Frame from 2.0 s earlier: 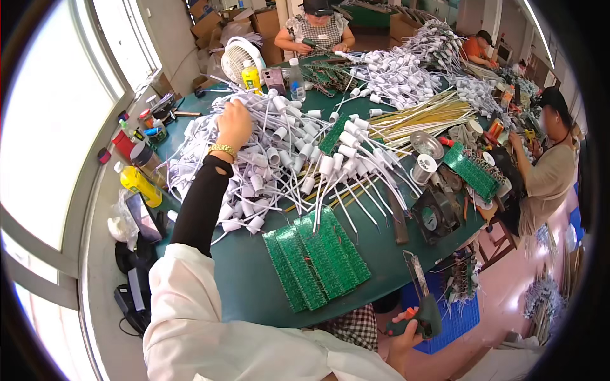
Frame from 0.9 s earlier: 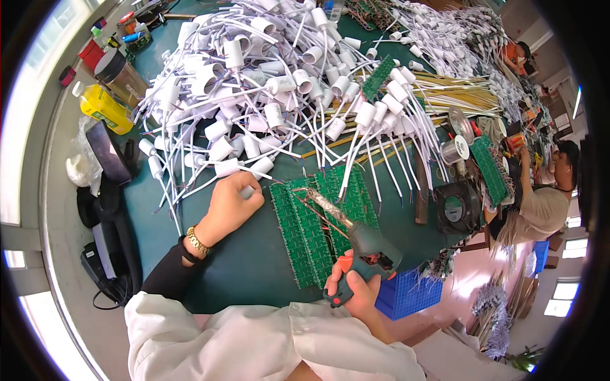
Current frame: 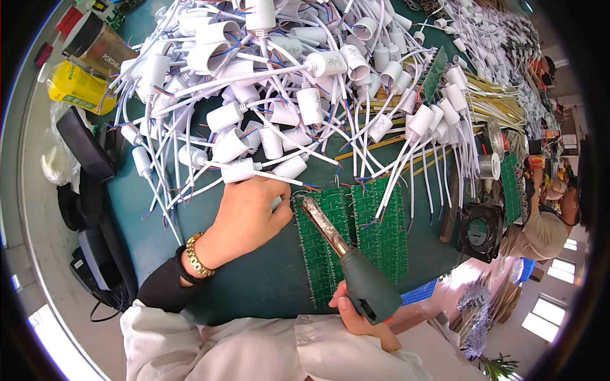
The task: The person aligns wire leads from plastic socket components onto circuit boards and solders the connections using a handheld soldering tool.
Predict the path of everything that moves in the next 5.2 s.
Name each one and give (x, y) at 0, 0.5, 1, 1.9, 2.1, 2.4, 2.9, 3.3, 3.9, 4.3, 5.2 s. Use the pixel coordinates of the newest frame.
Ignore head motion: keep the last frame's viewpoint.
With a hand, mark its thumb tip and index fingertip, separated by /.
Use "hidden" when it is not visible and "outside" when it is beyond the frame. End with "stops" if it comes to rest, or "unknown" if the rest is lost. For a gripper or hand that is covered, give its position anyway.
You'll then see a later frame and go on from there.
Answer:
soldering gun: (362, 278) (366, 277) (370, 276) (384, 283) (384, 281) (383, 283) (393, 285) (389, 292) (383, 285) (363, 283) (354, 281)
white socket with cable: (237, 170) (237, 170) (237, 170) (237, 170) (237, 170) (237, 170) (232, 143) (243, 167) (225, 272) hidden hidden
left hand: (281, 206)/(281, 199) (281, 206)/(282, 199) (281, 206)/(283, 199) (281, 205)/(282, 199) (282, 205)/(283, 200) (282, 205)/(284, 199) (269, 181)/(264, 167) (240, 155)/(240, 136) (231, 258)/(245, 254) (284, 220)/(286, 216) (281, 214)/(281, 208)
right hand: (331, 302)/(335, 295) (339, 300)/(340, 294) (338, 300)/(341, 296) (349, 307)/(353, 283) (349, 302)/(350, 292) (348, 305)/(347, 293) (359, 306)/(365, 287) (355, 310)/(361, 298) (353, 303)/(356, 295) (336, 306)/(340, 292) (328, 307)/(337, 294)

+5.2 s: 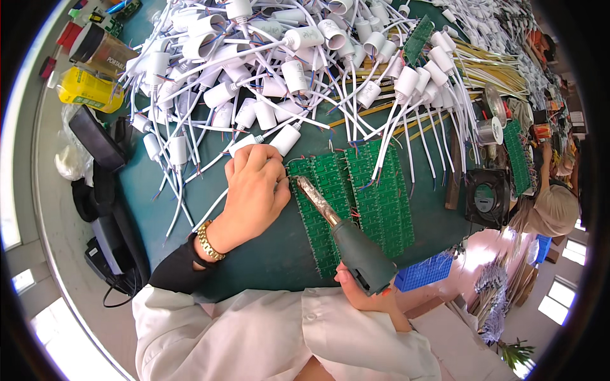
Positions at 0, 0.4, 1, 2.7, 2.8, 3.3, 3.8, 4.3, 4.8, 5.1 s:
soldering gun: (358, 250) (361, 250) (376, 253) (353, 250) (354, 250) (370, 255) (390, 260) (388, 269) (373, 263) (366, 261)
white socket with cable: (177, 150) (177, 150) (177, 150) (177, 150) (177, 150) (177, 150) (177, 150) (167, 130) (164, 144) (165, 154)
left hand: (280, 184)/(280, 178) (278, 180)/(279, 175) (282, 180)/(282, 174) (280, 183)/(279, 183) (279, 183)/(278, 183) (279, 181)/(278, 180) (283, 176)/(280, 177) (192, 142)/(180, 135) (176, 153)/(172, 145) (180, 158)/(177, 153)
right hand: (333, 277)/(342, 264) (343, 272)/(342, 263) (350, 276)/(353, 255) (336, 275)/(343, 262) (336, 276)/(343, 263) (341, 278)/(347, 270) (362, 284)/(365, 266) (361, 289)/(364, 276) (350, 283)/(354, 267) (346, 280)/(348, 265)

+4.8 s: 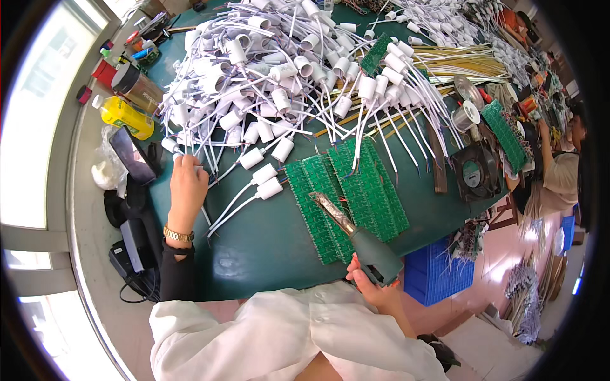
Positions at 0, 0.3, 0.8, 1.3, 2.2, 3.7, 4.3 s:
soldering gun: (372, 251) (366, 251) (364, 252) (363, 241) (349, 253) (359, 250) (351, 252)
white socket with cable: (189, 162) (190, 170) (203, 185) (276, 197) stops
left hand: (198, 170)/(196, 163) (202, 174)/(199, 169) (214, 177)/(213, 172) (284, 197)/(281, 194) stops
right hand: (353, 273)/(354, 256) (350, 272)/(350, 256) (348, 272)/(347, 257) (344, 267)/(340, 250) (331, 270)/(333, 264) (338, 274)/(340, 254) (331, 276)/(337, 267)

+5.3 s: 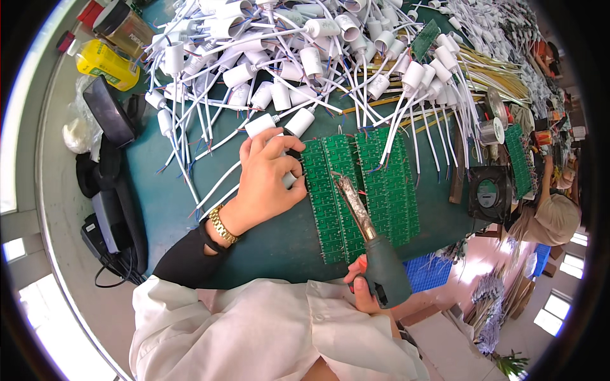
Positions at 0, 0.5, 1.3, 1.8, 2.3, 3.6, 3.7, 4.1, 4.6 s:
soldering gun: (383, 264) (387, 263) (393, 273) (389, 274) (372, 267) (368, 264) (363, 263) (358, 261) (366, 267)
white socket with cable: (289, 180) (289, 184) (297, 190) stops
white socket with cable: (260, 125) (260, 125) (141, 118) (269, 200) (282, 195) (299, 198) hidden hidden hidden
left hand: (296, 179)/(292, 179) (295, 178)/(292, 176) (154, 125)/(156, 96) (271, 211)/(274, 170) (292, 204)/(298, 190) (297, 191)/(299, 189) stops
right hand: (351, 278)/(355, 264) (355, 277)/(361, 261) (364, 282)/(368, 272) (360, 282)/(367, 268) (357, 274)/(353, 265) (341, 280)/(340, 273) (339, 280)/(339, 271) (334, 283)/(338, 277) (339, 285)/(342, 275)

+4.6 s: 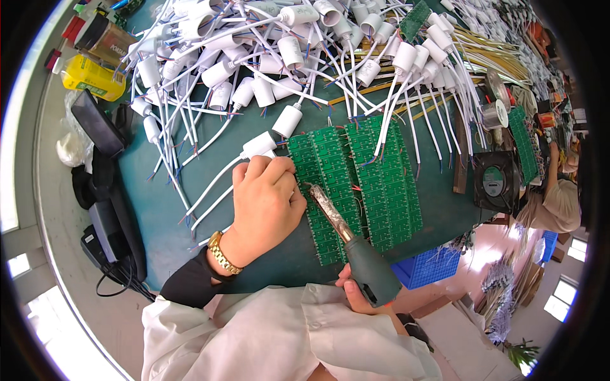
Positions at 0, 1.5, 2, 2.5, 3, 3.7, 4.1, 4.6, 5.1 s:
soldering gun: (368, 265) (371, 265) (378, 269) (396, 272) (403, 279) (397, 285) (401, 282) (400, 281) (393, 277)
white socket with cable: hidden hidden hidden hidden hidden (284, 199) (280, 194) (274, 186) (274, 186)
white socket with cable: (287, 121) (287, 121) (287, 121) (287, 121) (287, 121) (287, 121) (287, 121) (284, 85) (276, 230)
left hand: (290, 189)/(291, 188) (292, 189)/(292, 188) (292, 189)/(292, 187) (291, 187)/(292, 186) (291, 186)/(292, 185) (279, 212)/(278, 186) (267, 172)/(284, 158) (267, 90)/(282, 75) (278, 230)/(277, 212)
right hand: (340, 285)/(343, 274) (340, 284)/(342, 279) (351, 292)/(350, 268) (358, 293)/(359, 265) (373, 301)/(365, 271) (367, 305)/(366, 277) (377, 304)/(369, 276) (380, 303)/(375, 271) (365, 297)/(371, 276)

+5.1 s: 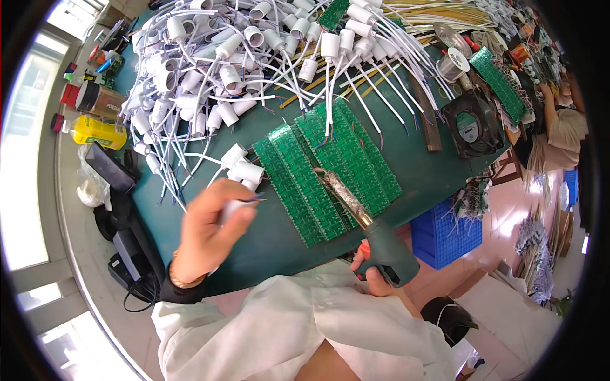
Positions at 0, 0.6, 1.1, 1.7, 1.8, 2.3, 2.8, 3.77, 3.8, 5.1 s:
soldering gun: (385, 248) (354, 251) (345, 246) (370, 252) (371, 252) (358, 253) (352, 252) (366, 252) (366, 251) (375, 250)
white socket with cable: (235, 210) (260, 205) (263, 205) (263, 205) (264, 205) (261, 205) (262, 203) (267, 196) (254, 190) (248, 181)
left hand: (243, 213)/(241, 199) (265, 198)/(265, 193) (266, 196)/(266, 191) (267, 195)/(266, 190) (268, 195)/(267, 190) (268, 198)/(267, 193) (268, 197)/(268, 192) (267, 203)/(267, 188) (265, 205)/(265, 188) (182, 123)/(187, 106)
right hand: (362, 273)/(361, 251) (333, 273)/(335, 257) (330, 269)/(333, 254) (346, 272)/(342, 256) (345, 273)/(340, 256) (340, 274)/(336, 261) (335, 272)/(335, 263) (342, 273)/(340, 255) (343, 272)/(341, 254) (353, 269)/(353, 254)

